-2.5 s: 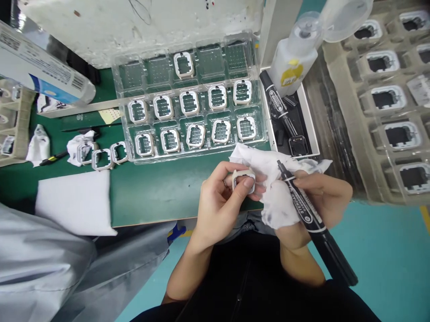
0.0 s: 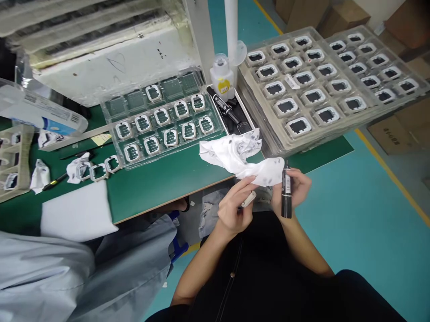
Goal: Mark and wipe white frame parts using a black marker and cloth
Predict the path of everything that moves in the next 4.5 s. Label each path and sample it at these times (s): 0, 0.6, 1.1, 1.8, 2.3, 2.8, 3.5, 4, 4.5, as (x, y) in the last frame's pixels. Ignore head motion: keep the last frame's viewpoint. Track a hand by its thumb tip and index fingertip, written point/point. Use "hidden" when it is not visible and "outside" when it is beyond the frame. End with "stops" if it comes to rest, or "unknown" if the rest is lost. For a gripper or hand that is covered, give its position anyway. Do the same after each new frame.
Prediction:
black marker: (287, 191) (306, 207) (296, 185) (237, 64) (239, 62) (240, 65) (237, 64) (238, 60) (235, 59)
stained white cloth: (241, 159) (245, 165) (245, 166) (225, 129) (231, 130) (236, 132) (233, 132) (232, 131) (229, 131)
white frame part: (247, 199) (269, 222) (241, 229) (171, 161) (177, 162) (179, 164) (182, 164) stops
left hand: (252, 197)/(253, 196) (266, 220)/(275, 220) (249, 223)/(247, 226) (170, 154)/(175, 161) (176, 157)/(183, 164) (178, 160)/(185, 166) (180, 160)/(189, 166) stops
right hand: (274, 180)/(286, 170) (278, 194)/(286, 197) (279, 180)/(282, 168) (221, 47)/(232, 50) (232, 56)/(237, 55) (233, 61)/(239, 61) (230, 59)/(238, 59) (229, 56)/(237, 56) (226, 56)/(235, 56)

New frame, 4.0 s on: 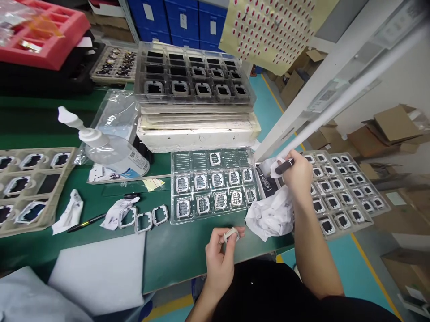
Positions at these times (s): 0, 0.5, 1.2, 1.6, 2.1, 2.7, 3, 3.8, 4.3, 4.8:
black marker: (286, 166) (286, 168) (311, 219) (322, 240) (340, 248) (334, 242) (314, 239) (318, 234) (308, 233) (294, 245)
stained white cloth: (271, 211) (271, 213) (286, 212) (294, 223) (298, 231) (291, 229) (283, 225) (281, 228) (273, 226) (268, 225)
white frame part: (230, 235) (231, 234) (277, 227) (290, 243) (307, 266) (304, 264) (276, 243) (283, 255) (279, 251) (250, 234)
left hand: (233, 233)/(234, 236) (232, 231)/(234, 235) (282, 230)/(285, 229) (288, 241)/(297, 241) (303, 261)/(319, 264) (300, 263)/(315, 264) (279, 246)/(280, 248) (276, 255)/(290, 255) (270, 252)/(285, 252) (259, 231)/(255, 233)
right hand: (279, 160)/(286, 165) (279, 162)/(286, 166) (292, 207)/(295, 202) (300, 222)/(307, 206) (322, 236)/(323, 235) (322, 230)/(322, 229) (297, 223)/(301, 228) (301, 217)/(299, 214) (291, 218)/(287, 218) (277, 224)/(278, 226)

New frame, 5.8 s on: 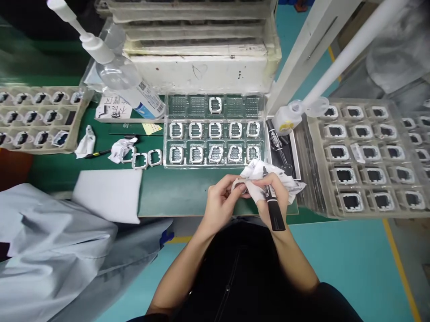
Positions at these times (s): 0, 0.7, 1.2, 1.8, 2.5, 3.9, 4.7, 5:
white frame part: (240, 186) (242, 186) (239, 188) (240, 187) (239, 187) (234, 186) (229, 181) (230, 185)
left hand: (246, 184)/(247, 183) (248, 183)/(247, 185) (248, 184)/(245, 187) (250, 184)/(245, 188) (244, 184)/(244, 186) (243, 181)/(239, 181) (237, 175)/(233, 177) (237, 182)/(234, 181)
right hand: (250, 187)/(254, 189) (250, 183)/(257, 187) (247, 182)/(253, 184) (250, 181)/(258, 186) (244, 184)/(256, 190) (259, 180)/(264, 184) (257, 185)/(262, 183) (258, 185)/(263, 182)

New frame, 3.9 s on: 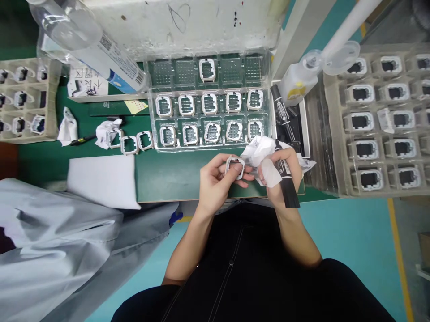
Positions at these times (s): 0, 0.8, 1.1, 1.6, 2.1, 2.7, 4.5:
black marker: (286, 177) (286, 179) (286, 178) (287, 177) (295, 175) (285, 181) (292, 181)
white frame part: (234, 167) (228, 163) (230, 167) (256, 190) (263, 192) (238, 172) (243, 165)
left hand: (245, 162)/(240, 162) (237, 156)/(233, 158) (238, 163)/(235, 162) (256, 193)/(259, 184) (262, 195)/(269, 186) (244, 169)/(242, 167) (256, 159)/(248, 160)
right hand: (263, 160)/(268, 164) (260, 166)/(267, 163) (262, 165)/(268, 162) (264, 176)/(274, 163) (271, 163)/(283, 161) (261, 166)/(264, 163) (267, 163)/(268, 162)

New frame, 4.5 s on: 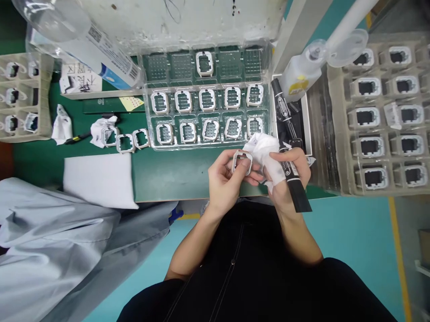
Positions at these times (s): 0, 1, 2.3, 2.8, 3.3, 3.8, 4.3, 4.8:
black marker: (293, 180) (281, 177) (282, 175) (276, 174) (276, 173) (286, 176) stops
left hand: (255, 157)/(248, 157) (253, 163)/(255, 157) (254, 159)/(245, 156) (255, 161)/(247, 159) (254, 165)/(251, 159) (254, 159)/(244, 157) (252, 160)/(244, 155) (248, 159)/(239, 155)
right hand: (267, 161)/(268, 160) (252, 161)/(256, 160) (257, 156)/(260, 159) (250, 160)/(253, 160) (248, 160)/(254, 161) (259, 155)/(262, 160) (257, 160)/(263, 161) (262, 157)/(263, 161)

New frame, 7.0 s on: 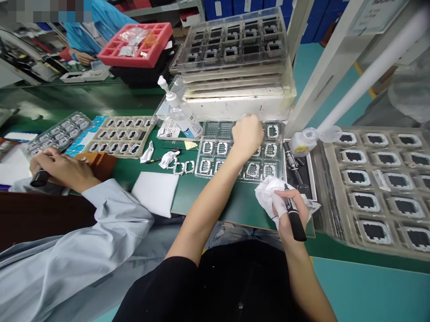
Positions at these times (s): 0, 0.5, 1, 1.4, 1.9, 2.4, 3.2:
black marker: hidden hidden hidden (290, 217) (283, 214) (279, 214) hidden
white frame part: hidden (243, 130) (243, 139) (251, 193) (255, 197) (254, 199) (254, 200)
left hand: (255, 125)/(256, 128) (244, 135)/(240, 132) (245, 143)/(245, 132) (259, 196)/(255, 186) (263, 201)/(263, 198) (261, 202)/(264, 201) (262, 203)/(262, 204)

